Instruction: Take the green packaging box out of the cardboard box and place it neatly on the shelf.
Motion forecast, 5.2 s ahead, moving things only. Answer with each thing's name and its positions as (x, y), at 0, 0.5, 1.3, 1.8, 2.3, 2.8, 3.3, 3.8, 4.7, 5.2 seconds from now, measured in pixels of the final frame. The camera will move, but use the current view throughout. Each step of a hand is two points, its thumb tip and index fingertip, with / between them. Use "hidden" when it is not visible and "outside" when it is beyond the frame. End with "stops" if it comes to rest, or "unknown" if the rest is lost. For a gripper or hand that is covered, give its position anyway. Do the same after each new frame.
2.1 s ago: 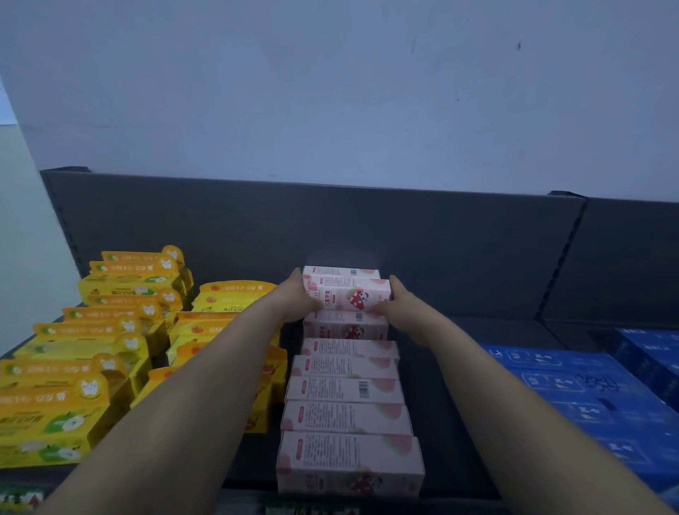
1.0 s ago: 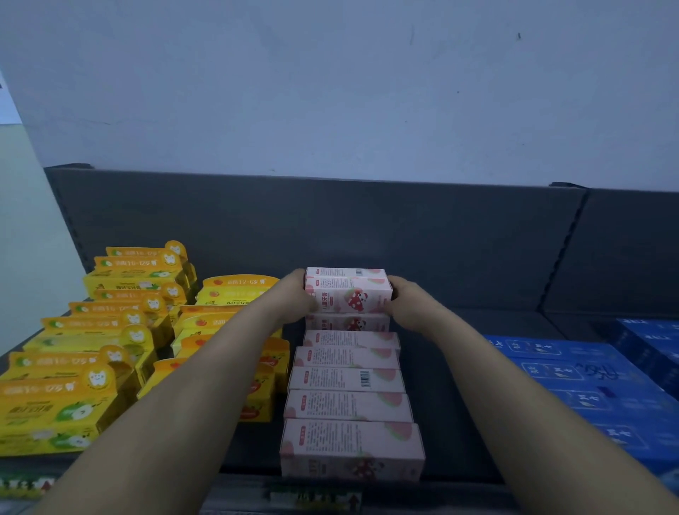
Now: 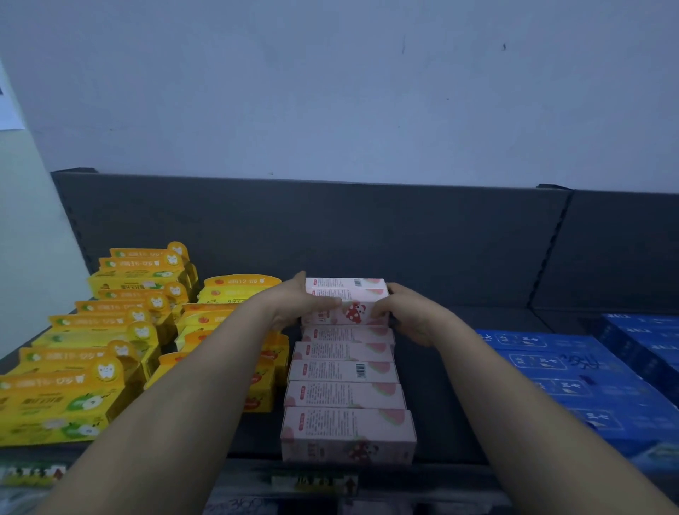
yellow apple toothpaste box: (55, 406) (55, 406) (55, 406) (55, 406) (55, 406) (70, 407) (76, 402) (64, 412) (44, 414) (44, 414)
left hand: (346, 305)/(324, 288) (332, 285)/(327, 308) (305, 329)/(309, 340) (293, 392)/(294, 408) (222, 379)/(221, 353) (33, 438)/outside (15, 377)/(18, 369) outside/(23, 356) (12, 309)/(18, 346) (30, 293)/(64, 312)
right hand: (374, 316)/(359, 297) (374, 327)/(365, 323) (372, 369)/(370, 344) (370, 409)/(376, 396) (318, 377)/(334, 313) (130, 431)/(165, 334) (67, 433)/(128, 353) (71, 432)/(134, 331) (142, 320)/(145, 332) (155, 308)/(164, 286)

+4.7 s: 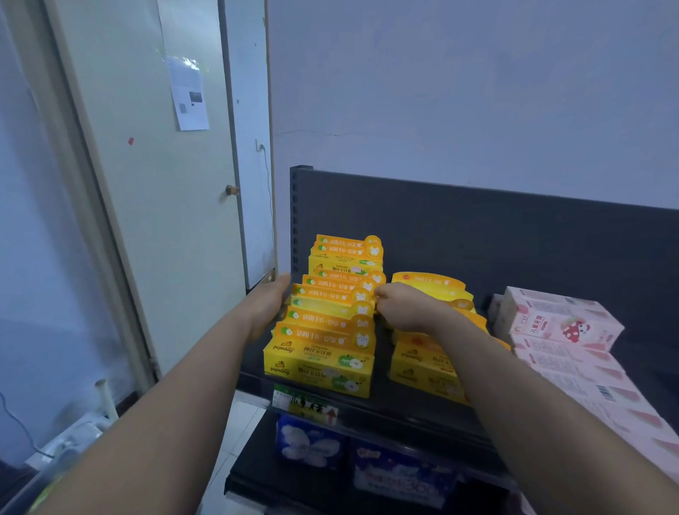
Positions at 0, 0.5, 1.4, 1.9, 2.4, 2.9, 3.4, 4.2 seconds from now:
left hand: (290, 274)/(296, 303) (292, 263)/(303, 283) (312, 249)/(327, 275) (316, 238)/(324, 265) (315, 236)/(327, 269) (311, 257)/(323, 281) (295, 282)/(305, 315) (295, 288)/(282, 280)
right hand: (382, 301)/(377, 311) (383, 292)/(382, 274) (370, 285)/(374, 258) (364, 288)/(379, 258) (363, 289)/(385, 258) (373, 303)/(372, 293) (376, 334)/(378, 287) (421, 365)/(425, 299)

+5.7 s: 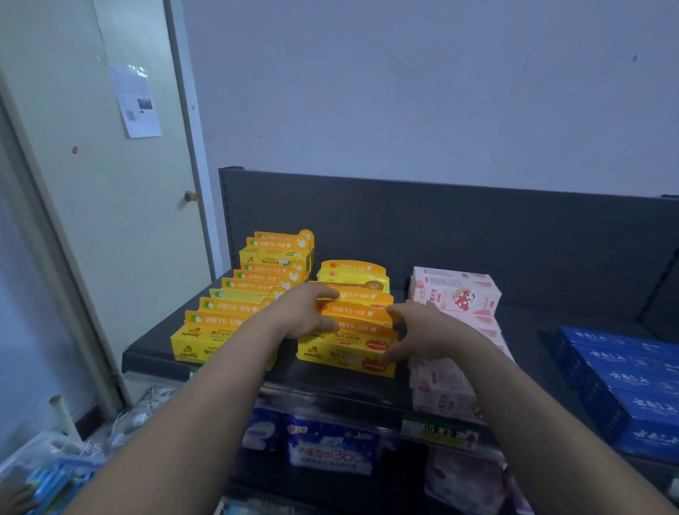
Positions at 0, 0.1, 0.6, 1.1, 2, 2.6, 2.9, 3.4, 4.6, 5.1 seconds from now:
yellow strawberry toothpaste box: (347, 347) (347, 348) (333, 356) (329, 363) stops
yellow strawberry toothpaste box: (353, 274) (353, 274) (353, 274) (353, 274) (353, 274) (353, 274) (353, 274) (354, 282) (353, 294) (349, 296)
left hand: (340, 324)/(338, 288) (338, 324)/(342, 293) (313, 327)/(325, 305) (311, 319)/(319, 303) (327, 294)/(332, 276) (324, 302)/(328, 289) (325, 301)/(330, 290) (328, 280)/(329, 271) (332, 279)/(338, 259) (326, 285)/(334, 267)
right hand: (377, 355)/(382, 321) (378, 354)/(382, 321) (365, 369)/(370, 319) (361, 343)/(367, 312) (377, 306)/(373, 284) (379, 312)/(372, 292) (379, 312)/(371, 294) (377, 294)/(373, 274) (383, 282)/(372, 267) (375, 286)/(366, 276)

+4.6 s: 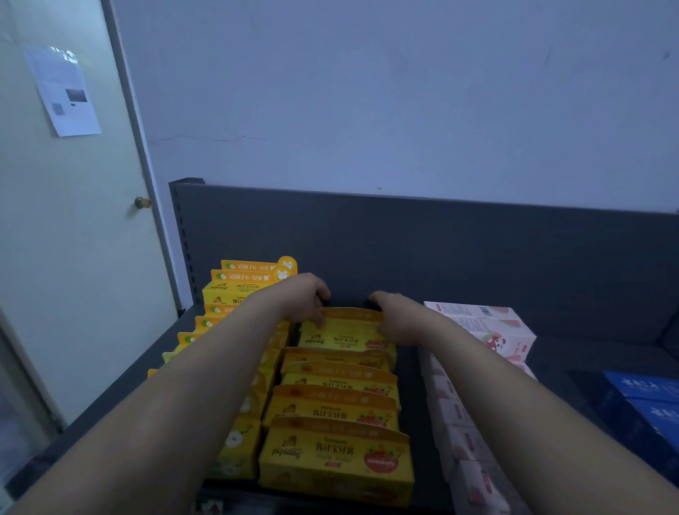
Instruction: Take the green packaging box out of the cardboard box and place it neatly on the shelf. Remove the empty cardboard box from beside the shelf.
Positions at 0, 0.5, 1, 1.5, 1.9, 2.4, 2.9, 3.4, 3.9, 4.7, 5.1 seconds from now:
yellow strawberry toothpaste box: (336, 460) (336, 460) (336, 460) (336, 460) (337, 460) (329, 451) (329, 444) (344, 448) (301, 437) (301, 437) hidden
left hand: (324, 322)/(329, 293) (318, 333)/(325, 305) (313, 331)/(312, 315) (292, 342)/(301, 316) (309, 438)/(302, 384) (303, 463)/(301, 397) (299, 461)/(296, 395) (359, 470)/(345, 411) outside/(480, 452) outside unknown
right hand: (387, 322)/(370, 299) (380, 330)/(366, 314) (378, 340)/(372, 328) (391, 370)/(381, 373) (388, 404)/(374, 423) (376, 422)/(363, 401) (370, 433)/(366, 408) (436, 470)/(425, 402) outside/(633, 470) outside unknown

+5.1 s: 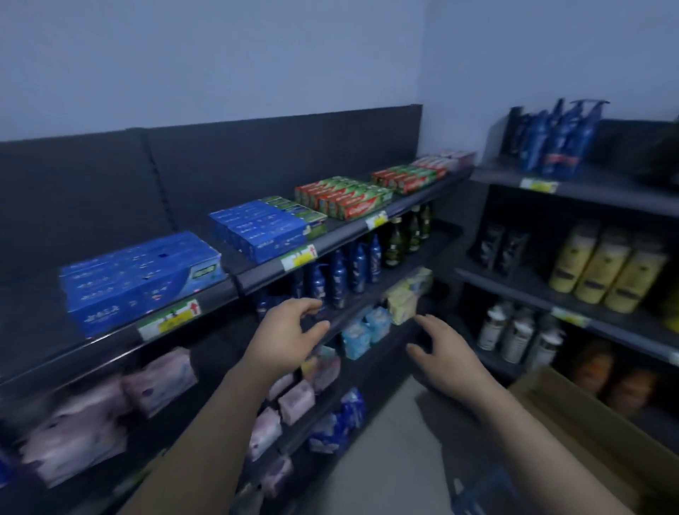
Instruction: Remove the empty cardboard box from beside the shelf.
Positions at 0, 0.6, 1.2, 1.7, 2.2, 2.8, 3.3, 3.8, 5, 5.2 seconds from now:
open cardboard box: (599, 446) (599, 446) (599, 446) (599, 448) (601, 453) outside outside hidden hidden hidden
left hand: (328, 318)/(322, 295) (548, 339)/(540, 325) (553, 368)/(549, 363) (524, 397)/(528, 390) (518, 391)/(533, 382) (597, 384)/(628, 367) outside outside unknown
right hand: (408, 342)/(414, 311) (629, 394)/(641, 377) outside outside outside outside outside unknown

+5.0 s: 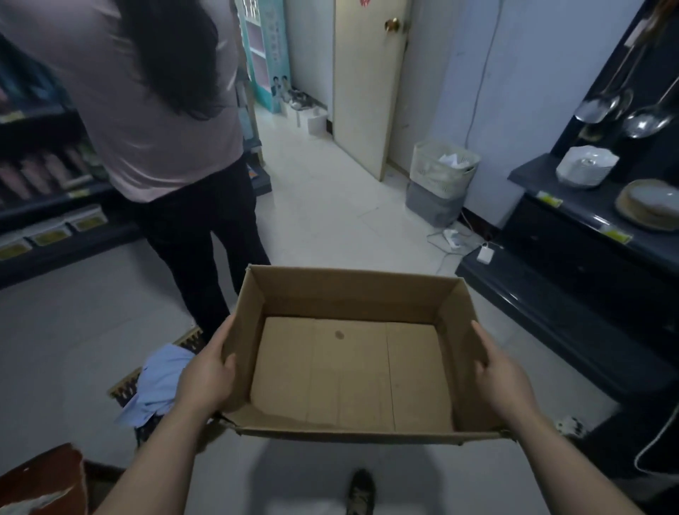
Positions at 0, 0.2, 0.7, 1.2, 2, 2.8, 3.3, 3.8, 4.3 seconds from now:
open cardboard box: (358, 356) (381, 304) (399, 229) (402, 169) (425, 119) (438, 103) (452, 112) (455, 123) (455, 124)
left hand: (228, 353)/(232, 306) (271, 299)/(271, 259) (317, 218)/(320, 192) (336, 158)/(339, 138) (373, 112)/(378, 96) (401, 91)/(408, 82) (419, 99)/(426, 93) (425, 111)/(434, 104) (427, 113)/(435, 105)
right hand: (479, 361)/(476, 318) (489, 310)/(487, 273) (485, 237)/(483, 210) (475, 179)/(475, 157) (480, 122)/(478, 109) (480, 116)/(486, 106) (486, 123)/(493, 120) (483, 140)/(493, 131) (482, 141)/(493, 132)

